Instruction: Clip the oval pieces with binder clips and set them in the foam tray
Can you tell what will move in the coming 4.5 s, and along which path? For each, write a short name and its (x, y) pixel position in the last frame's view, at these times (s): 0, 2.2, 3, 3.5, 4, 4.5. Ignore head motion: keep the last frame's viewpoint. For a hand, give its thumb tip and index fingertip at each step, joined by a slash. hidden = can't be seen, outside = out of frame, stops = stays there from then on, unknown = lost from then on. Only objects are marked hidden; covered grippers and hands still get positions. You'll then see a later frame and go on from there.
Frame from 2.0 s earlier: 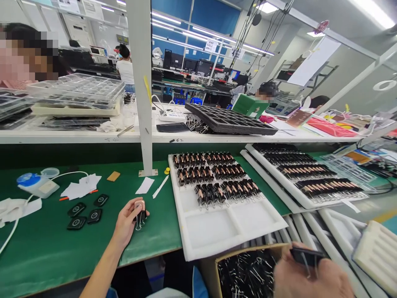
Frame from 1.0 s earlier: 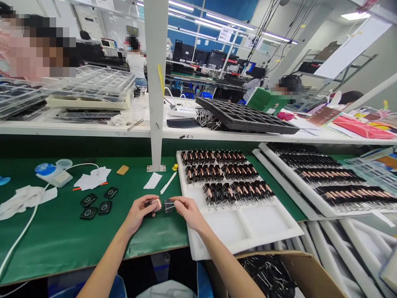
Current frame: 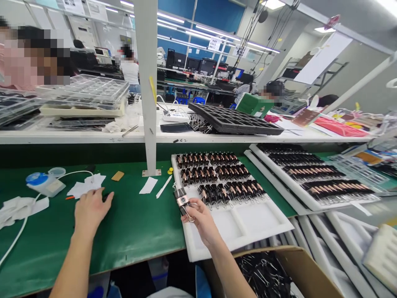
black binder clip: hidden (307, 247) (168, 204) (164, 213) (161, 212) (160, 212)
left hand: (114, 191)/(106, 189) (154, 205)/(154, 200) (148, 203)/(147, 196) (147, 205)/(148, 198) (152, 210)/(153, 205) (155, 211)/(155, 207)
right hand: (186, 206)/(188, 203) (297, 252)/(311, 247) (175, 203)/(173, 208) (170, 207)/(168, 211) (168, 211)/(163, 207) (166, 211)/(162, 208)

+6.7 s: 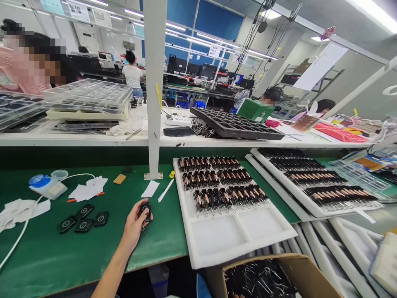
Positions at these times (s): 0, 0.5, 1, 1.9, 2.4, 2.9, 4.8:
black oval piece: (145, 210) (151, 212) (154, 213) (154, 217) (157, 224) (165, 226) hidden
black binder clip: (145, 222) (146, 222) (148, 223) (148, 225) (149, 225) (157, 226) hidden
black binder clip: hidden hidden (267, 267) (170, 219) (165, 223) (172, 228) hidden
left hand: (150, 207)/(149, 200) (154, 212)/(152, 205) (157, 214)/(153, 206) (156, 217)/(156, 209) (94, 202)/(111, 195) (139, 208)/(134, 194) (113, 217)/(105, 218)

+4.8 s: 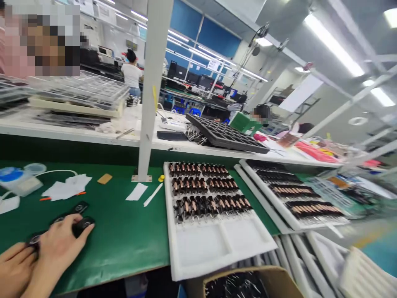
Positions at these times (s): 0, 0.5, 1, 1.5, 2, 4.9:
black oval piece: (84, 226) (128, 214) (129, 213) (134, 214) (138, 223) (141, 220)
black binder clip: hidden hidden outside (169, 218) (152, 227) (134, 231)
left hand: (96, 217)/(87, 218) (136, 213)/(135, 208) (134, 213)/(133, 207) (136, 213)/(135, 207) (138, 221)/(138, 214) (141, 221)/(137, 212)

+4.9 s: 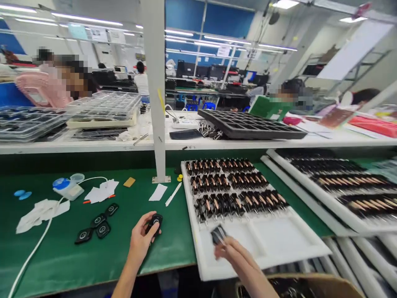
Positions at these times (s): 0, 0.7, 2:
black oval piece: (156, 222) (151, 224) (151, 237)
black binder clip: (151, 232) (145, 227) (143, 238)
black binder clip: hidden (169, 225) (158, 238)
left hand: (157, 223)/(153, 214) (152, 225)/(152, 219) (155, 238)/(160, 230)

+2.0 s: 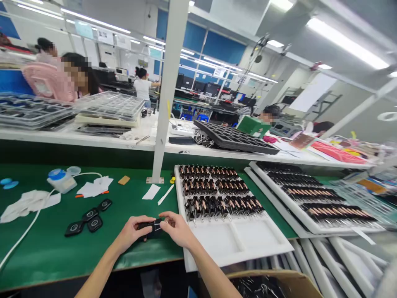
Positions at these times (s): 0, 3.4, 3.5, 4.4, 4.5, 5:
black oval piece: (150, 227) (274, 228) stops
black binder clip: (142, 228) (267, 220) stops
black binder clip: (158, 225) (275, 233) stops
black oval piece: (105, 204) (148, 217) (148, 216) (146, 214) (145, 216) (142, 219)
black binder clip: hidden hidden (195, 245) (156, 219) stops
left hand: (153, 227)/(157, 222) (152, 216)/(153, 214) (152, 216)/(153, 213) (146, 213)/(146, 207) (146, 214)/(146, 208) (143, 216)/(145, 211)

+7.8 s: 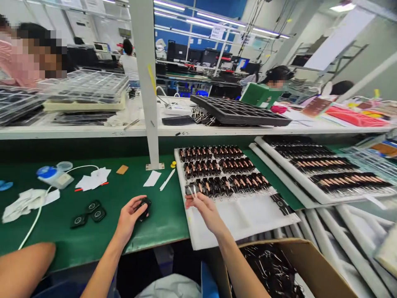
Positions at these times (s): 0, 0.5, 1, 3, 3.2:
black oval piece: (145, 204) (150, 206) (153, 214) (276, 204) (276, 204)
black binder clip: (142, 215) (144, 210) (146, 214) (271, 198) (271, 198)
black binder clip: (190, 190) (162, 206) (159, 210) (280, 211) (280, 211)
black oval piece: (92, 206) (92, 206) (92, 206) (136, 195) (157, 203)
left hand: (148, 204)/(147, 196) (151, 205)/(152, 197) (151, 212)/(154, 205) (143, 195)/(138, 192) (163, 203)/(160, 199)
right hand: (194, 197)/(186, 201) (165, 199)/(165, 204) (163, 205)/(157, 211) (249, 265)/(250, 266) (250, 268)/(250, 263)

